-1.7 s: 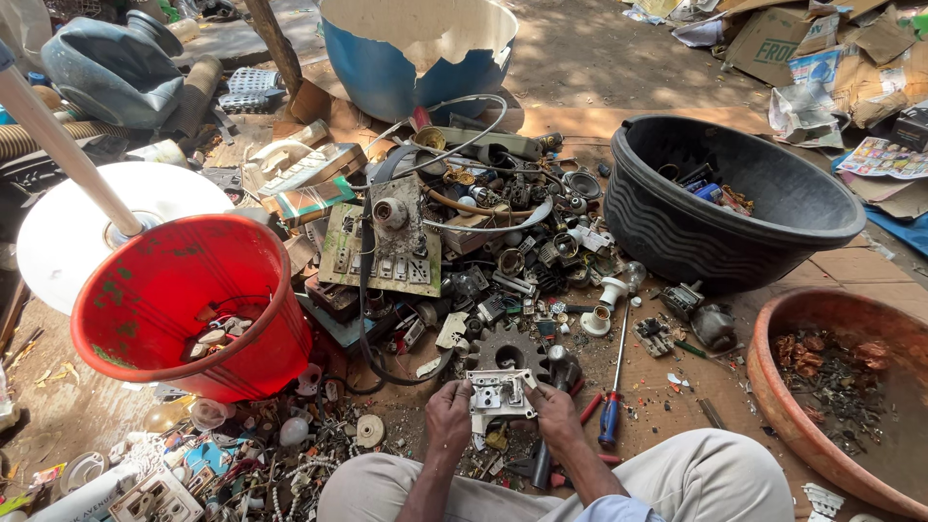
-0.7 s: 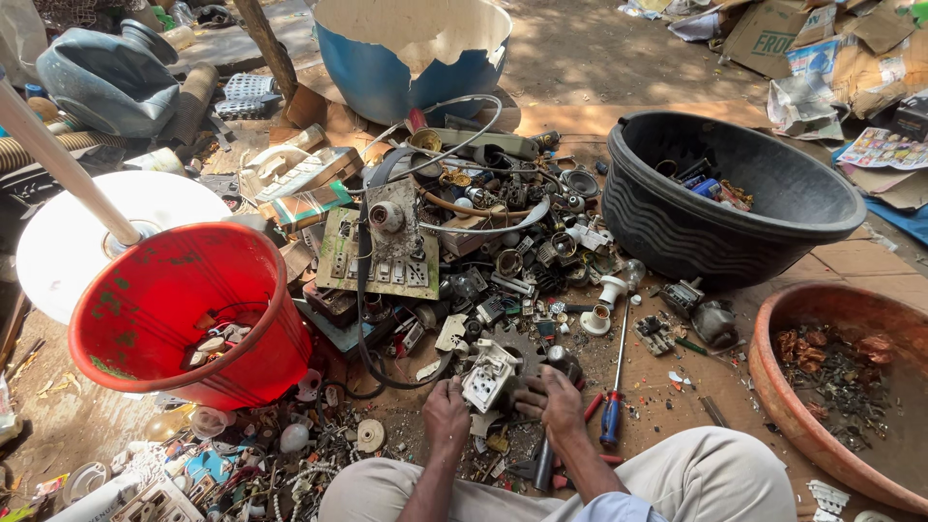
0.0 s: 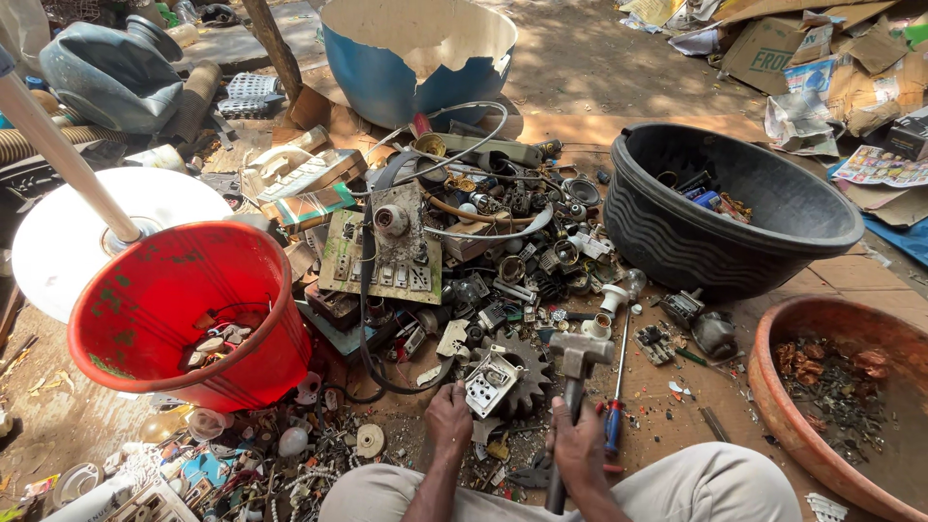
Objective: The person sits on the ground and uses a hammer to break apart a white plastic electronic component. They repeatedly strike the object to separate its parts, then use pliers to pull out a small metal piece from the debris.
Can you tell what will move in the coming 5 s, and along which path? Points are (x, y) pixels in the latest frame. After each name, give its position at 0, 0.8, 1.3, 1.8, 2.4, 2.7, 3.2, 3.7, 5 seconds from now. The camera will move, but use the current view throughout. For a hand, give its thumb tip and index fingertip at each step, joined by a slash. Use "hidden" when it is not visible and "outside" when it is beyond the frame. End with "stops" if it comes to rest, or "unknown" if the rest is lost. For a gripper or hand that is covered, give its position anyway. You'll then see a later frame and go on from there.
steel hammer: (571, 397) (559, 380) (585, 373) (575, 377) (563, 423) (561, 440) stops
small switch part with wire: hidden hidden hidden hidden (470, 387) (490, 410) (494, 438) (497, 456) (439, 454)
left hand: (458, 380)/(462, 390) (457, 387)/(457, 395) (459, 389)/(462, 397) (470, 400)/(466, 402) (464, 391)/(478, 394) (477, 410)/(489, 419) (466, 443)/(484, 451) (481, 465)/(496, 467) (436, 453)/(444, 450)
right hand: (554, 402)/(558, 404) (538, 392)/(548, 393) (562, 390)/(570, 383) (568, 390)/(566, 403) (550, 419)/(554, 424) (538, 398)/(521, 391) (523, 416)/(507, 404) (520, 431)/(512, 444) (545, 437)/(541, 424)

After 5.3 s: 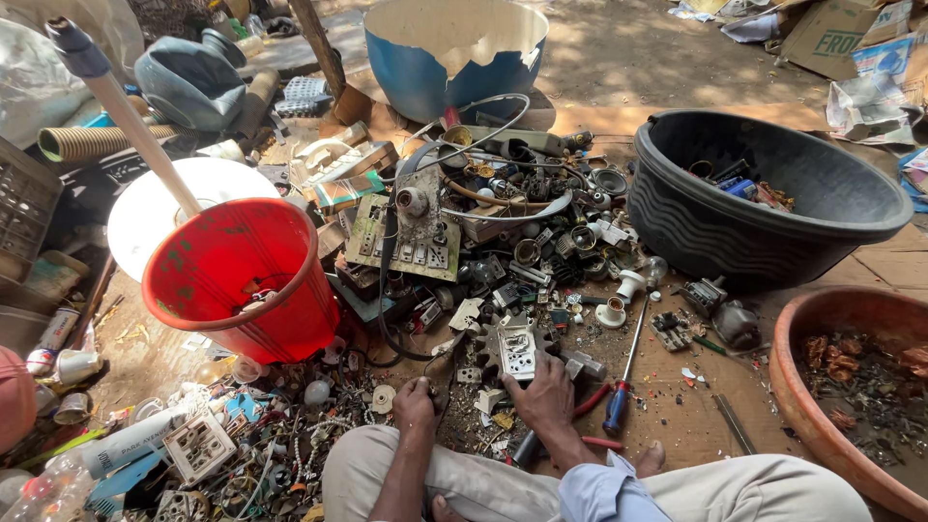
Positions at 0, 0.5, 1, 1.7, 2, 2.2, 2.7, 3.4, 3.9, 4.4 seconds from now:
white plastic switch plate: (518, 352) (552, 320) (557, 308) stops
steel hammer: (560, 397) (560, 397) (540, 375) (558, 366) (517, 336) (534, 336) (567, 311) (551, 339) (609, 322) (526, 345)
small switch part with wire: (431, 383) (445, 359) (447, 360) (448, 360) (451, 356) stops
left hand: (423, 376)/(430, 376) (444, 355)/(453, 357) (451, 358)/(452, 361) stops
right hand: (507, 381)/(539, 355) (542, 350)/(571, 324) (537, 377)/(564, 370) (555, 357)/(551, 364) (524, 356)/(537, 345) (509, 351)/(503, 334) (534, 336)/(530, 328) (525, 349)/(520, 335) (556, 343)/(542, 321) (527, 358)/(525, 382)

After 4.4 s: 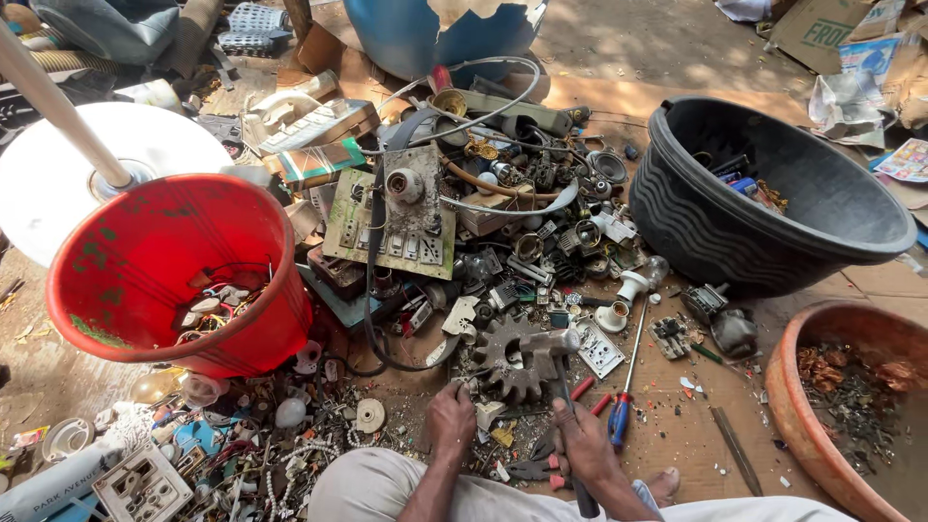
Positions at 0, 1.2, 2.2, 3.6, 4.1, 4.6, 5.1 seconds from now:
steel hammer: (563, 389) (531, 401) (559, 393) (613, 411) stops
small switch part with wire: (467, 381) (469, 380) (469, 378) (446, 366) (456, 364) (492, 376) (491, 387)
left hand: (462, 389)/(463, 391) (463, 387)/(468, 392) (467, 385)/(470, 386) (436, 375)/(446, 375) (452, 367)/(462, 374) (484, 383)/(488, 387) (488, 391)/(490, 396)
right hand: (561, 403)/(555, 428) (529, 418)/(544, 439) (567, 411)/(547, 427) (525, 383)/(520, 377) (584, 368)/(584, 370) (820, 369)/(836, 358) (542, 400)/(542, 408)

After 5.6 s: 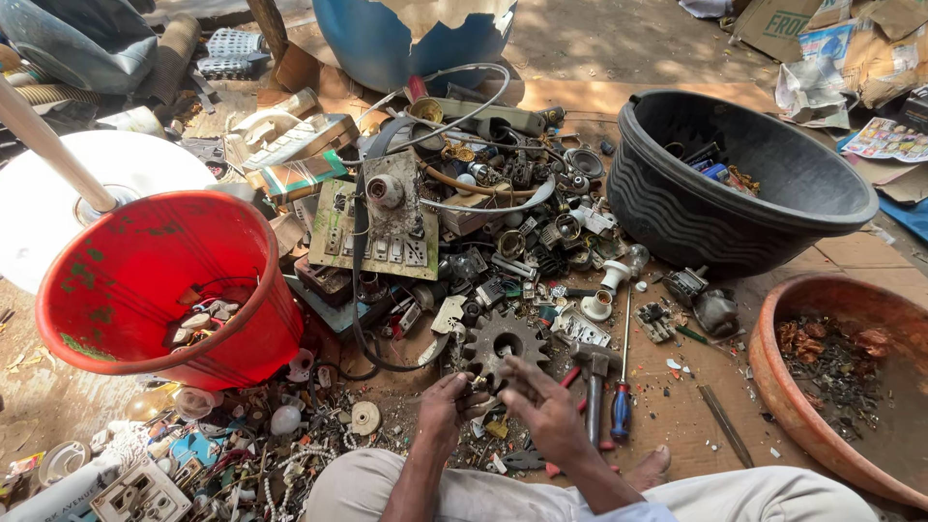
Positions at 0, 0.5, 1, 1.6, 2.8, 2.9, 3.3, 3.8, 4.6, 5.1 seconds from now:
red-handled pliers: (566, 389) (566, 389) (566, 389) (566, 389) (537, 410) (524, 409) (519, 418) (515, 419) (569, 372) (565, 387)
small switch part with wire: (473, 380) (488, 397) (494, 390) (497, 387) (476, 378) (484, 380) (487, 393) (488, 390) (461, 374) (463, 372)
left hand: (460, 377)/(472, 373) (480, 385)/(487, 387) (490, 390)/(491, 388) (490, 389)/(489, 385) (471, 379)/(478, 373) (478, 386)/(483, 384) (487, 394)/(491, 398) (484, 389)/(495, 393) (454, 376)/(461, 372) (451, 378)/(459, 375)
right hand: (518, 396)/(516, 364) (497, 405)/(493, 411) (511, 398)/(505, 398) (516, 398)/(509, 395) (546, 435)/(524, 399) (532, 455)/(512, 422) (537, 471)/(517, 446) (531, 465)/(516, 444) (578, 407)/(572, 398) (549, 471)/(551, 444)

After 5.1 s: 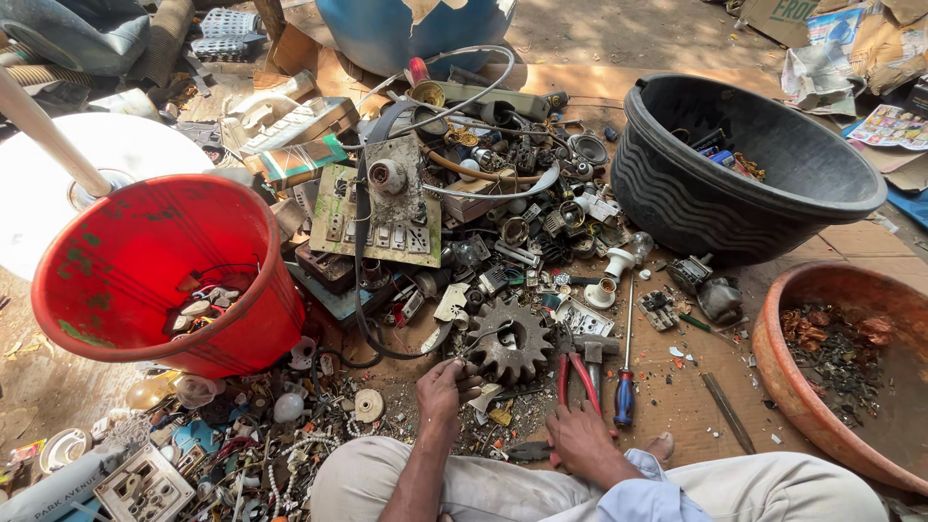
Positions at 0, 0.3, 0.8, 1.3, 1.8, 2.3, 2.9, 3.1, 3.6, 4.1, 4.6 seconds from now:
pliers with red and black grips: (547, 452) (549, 452) (548, 459) (548, 413) (518, 425) (523, 441) stops
small switch part with wire: (468, 357) (468, 355) (466, 355) (470, 356) (482, 359) (504, 372) stops
left hand: (456, 362)/(464, 359) (455, 361)/(463, 358) (454, 362)/(460, 358) (462, 360)/(463, 348) (474, 367)/(478, 356) (493, 380)/(497, 370) stops
right hand: (553, 455)/(555, 428) (557, 460)/(561, 436) (560, 469)/(568, 451) (546, 429)/(531, 413) (526, 453)/(529, 446) (511, 379)/(506, 386) (512, 379)/(509, 380) (515, 376)/(511, 387) (514, 377)/(510, 379) stops

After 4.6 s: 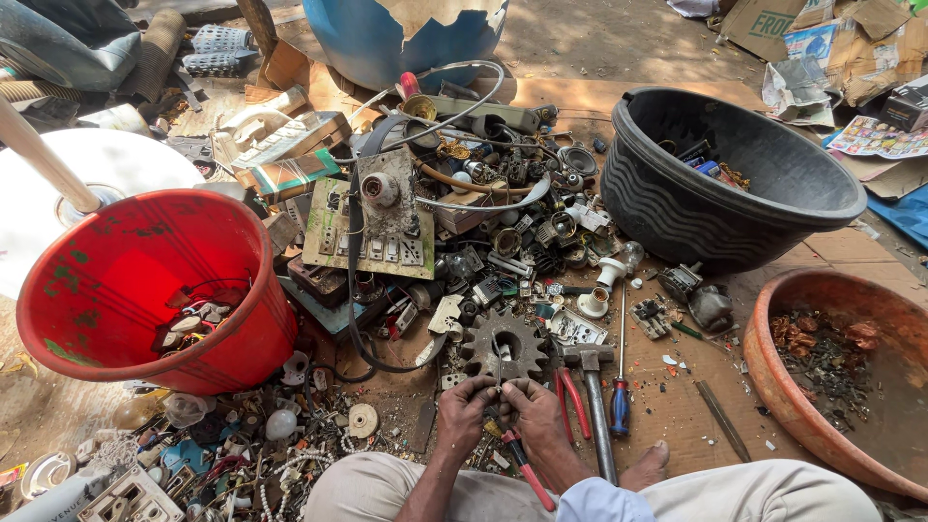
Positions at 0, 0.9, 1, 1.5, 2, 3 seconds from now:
small switch part with wire: (500, 386) (499, 383) (493, 392) (454, 372) (443, 366) (510, 408)
left hand: (492, 390)/(496, 383) (491, 383)/(503, 381) (488, 385)/(498, 383) (448, 366)/(461, 370) (445, 368)/(446, 363) (505, 403)/(508, 404)
right hand: (507, 386)/(503, 388) (535, 395)/(531, 370) (499, 407)/(492, 401) (507, 421)/(507, 408) (566, 393)/(556, 393) (522, 413)/(515, 399)

